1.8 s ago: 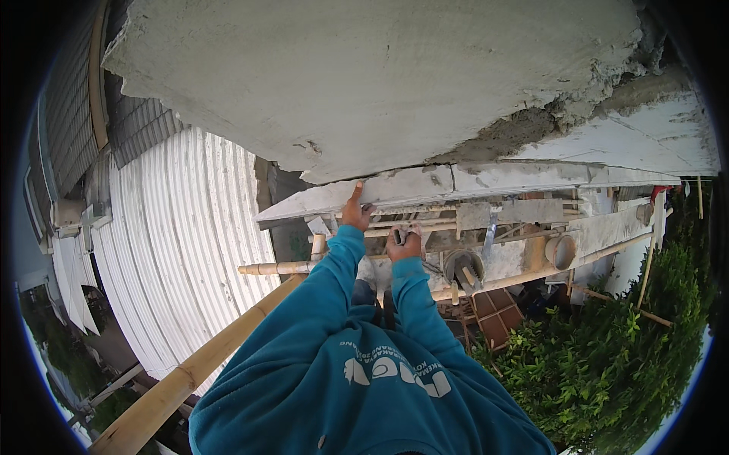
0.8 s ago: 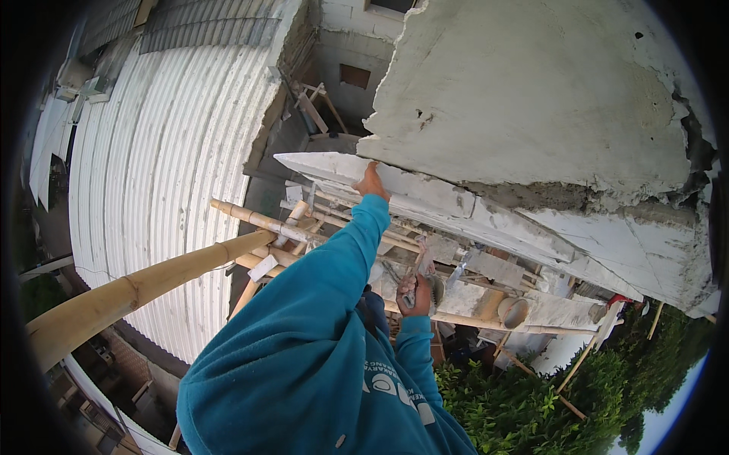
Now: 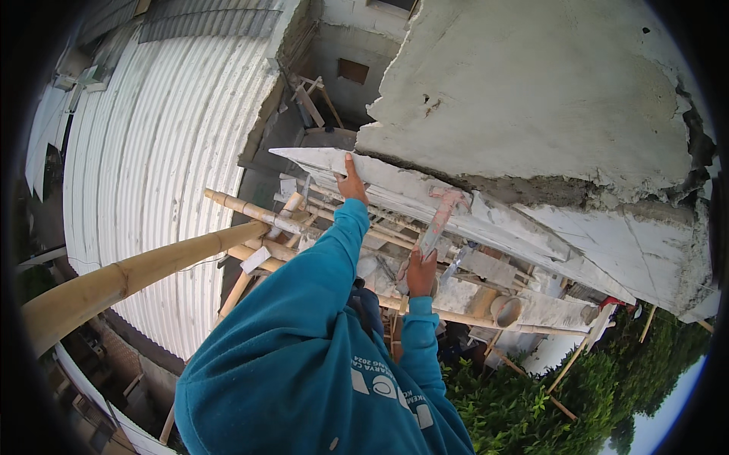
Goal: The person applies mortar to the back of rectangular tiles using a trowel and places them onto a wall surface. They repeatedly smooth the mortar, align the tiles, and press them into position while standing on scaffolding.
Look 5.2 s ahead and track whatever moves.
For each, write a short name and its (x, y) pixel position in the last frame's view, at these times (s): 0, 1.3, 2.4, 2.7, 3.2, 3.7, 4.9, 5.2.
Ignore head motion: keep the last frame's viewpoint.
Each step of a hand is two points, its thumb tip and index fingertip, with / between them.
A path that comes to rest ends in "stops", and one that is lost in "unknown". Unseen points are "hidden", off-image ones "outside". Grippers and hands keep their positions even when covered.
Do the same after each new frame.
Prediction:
white tapered concrete block: (376, 175) (363, 188) (374, 173) (375, 177) (374, 181) (371, 173) (361, 183) (357, 182)
reddish metal hammer: (437, 223) (416, 248) (419, 247) (417, 264) (419, 280) (416, 290) (437, 311) (444, 314)
left hand: (347, 157)/(337, 166) (357, 174)/(342, 205) (363, 146)/(351, 177) (358, 155)/(346, 186) (354, 157)/(352, 172) (368, 163)/(361, 153) (335, 160)/(328, 186) (332, 161)/(329, 177)
right hand: (419, 244)/(429, 241) (403, 279)/(412, 279) (399, 280)/(402, 280) (393, 297)/(396, 298) (389, 308)/(392, 309) (389, 311)/(386, 315) (407, 326)/(406, 325) (415, 329)/(413, 328)

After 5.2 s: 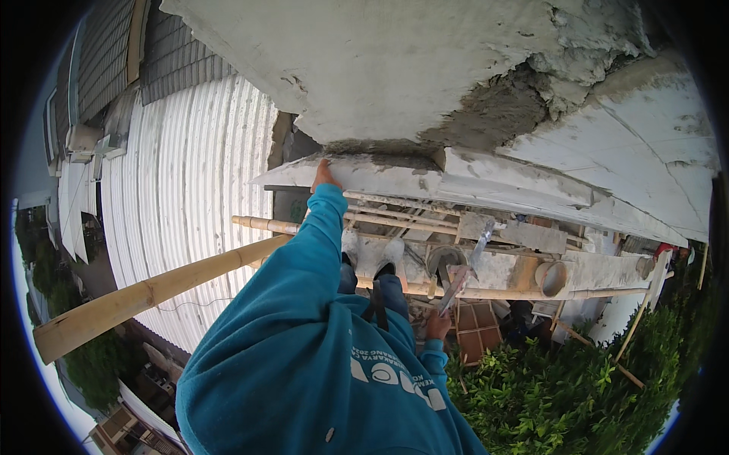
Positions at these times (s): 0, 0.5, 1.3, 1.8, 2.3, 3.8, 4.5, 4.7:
white tapered concrete block: (353, 175) (307, 213) (298, 248) (311, 257) (317, 259) (322, 259) (321, 251) (320, 252)
reddish metal hammer: (452, 289) (453, 285) (398, 255) (397, 250) (412, 261) stops
notched metal trowel: hidden hidden hidden hidden hidden (471, 298) (491, 272) hidden
left hand: (323, 161)/(328, 176) (306, 210)/(300, 218) (315, 248)/(301, 257) (321, 259)/(310, 264) (315, 267)/(313, 270) (317, 266)/(316, 270) (313, 259)/(311, 261) (315, 260)/(313, 263)
right hand: (435, 310)/(434, 310) (445, 309)/(451, 307) (418, 277)/(426, 270) (412, 268)/(422, 264) (417, 283)/(426, 283) (475, 308)/(481, 303) (494, 288)/(500, 285) (492, 285)/(497, 284)

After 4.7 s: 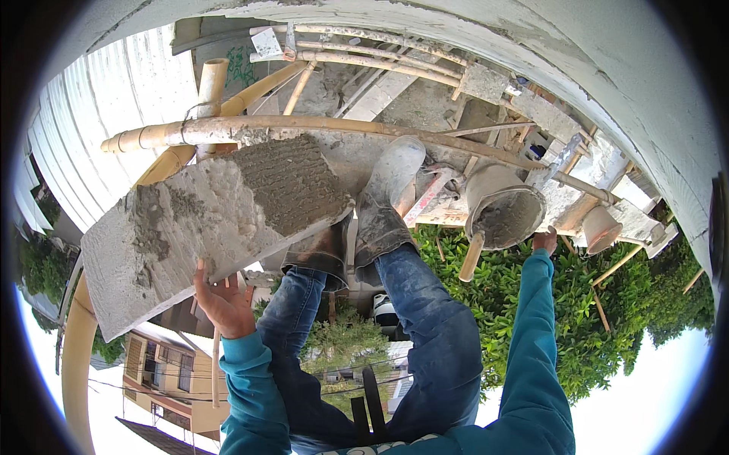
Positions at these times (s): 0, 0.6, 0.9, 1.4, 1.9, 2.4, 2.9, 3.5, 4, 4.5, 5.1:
white tapered concrete block: (208, 222) (216, 260) (224, 269) (242, 277) (213, 276) (202, 288) (197, 294) (222, 287) (217, 288) (226, 287) (207, 298)
pointed trowel with wooden handle: hidden (512, 260) (451, 204) (300, 212) (303, 205) (173, 248) (230, 235) (124, 179) (162, 187) (229, 226) (129, 267)
left hand: (198, 268)/(202, 255) (247, 280)/(233, 278) (262, 282)/(250, 279) (295, 285)/(289, 279) (238, 326)/(241, 308) (229, 330)/(228, 316) (226, 331)/(224, 316) (247, 329)/(250, 319) (241, 327)/(240, 316) (248, 324)/(249, 315) (230, 327)/(233, 313)
right hand: (544, 229)/(547, 227) (496, 271)/(513, 261) (472, 298)/(490, 264) (365, 266)/(358, 230) (374, 265)/(365, 229) (257, 342)/(245, 301) (295, 287)/(290, 252) (208, 286)/(205, 243) (230, 283)/(228, 247) (302, 279)/(297, 254) (210, 361)/(197, 333)

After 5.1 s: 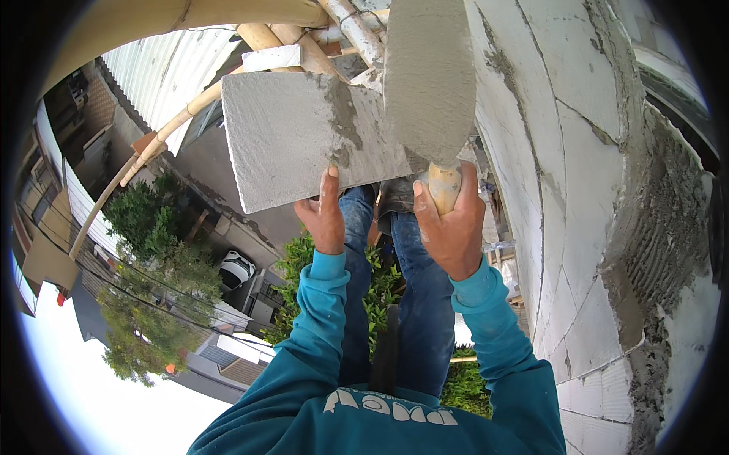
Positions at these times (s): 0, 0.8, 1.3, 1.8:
pointed trowel with wooden handle: (431, 91) (390, 52) (479, 78) (513, 78)
right hand: (419, 189)/(444, 171) (413, 136)/(432, 127) (434, 183)/(450, 171) (469, 155)/(482, 149)

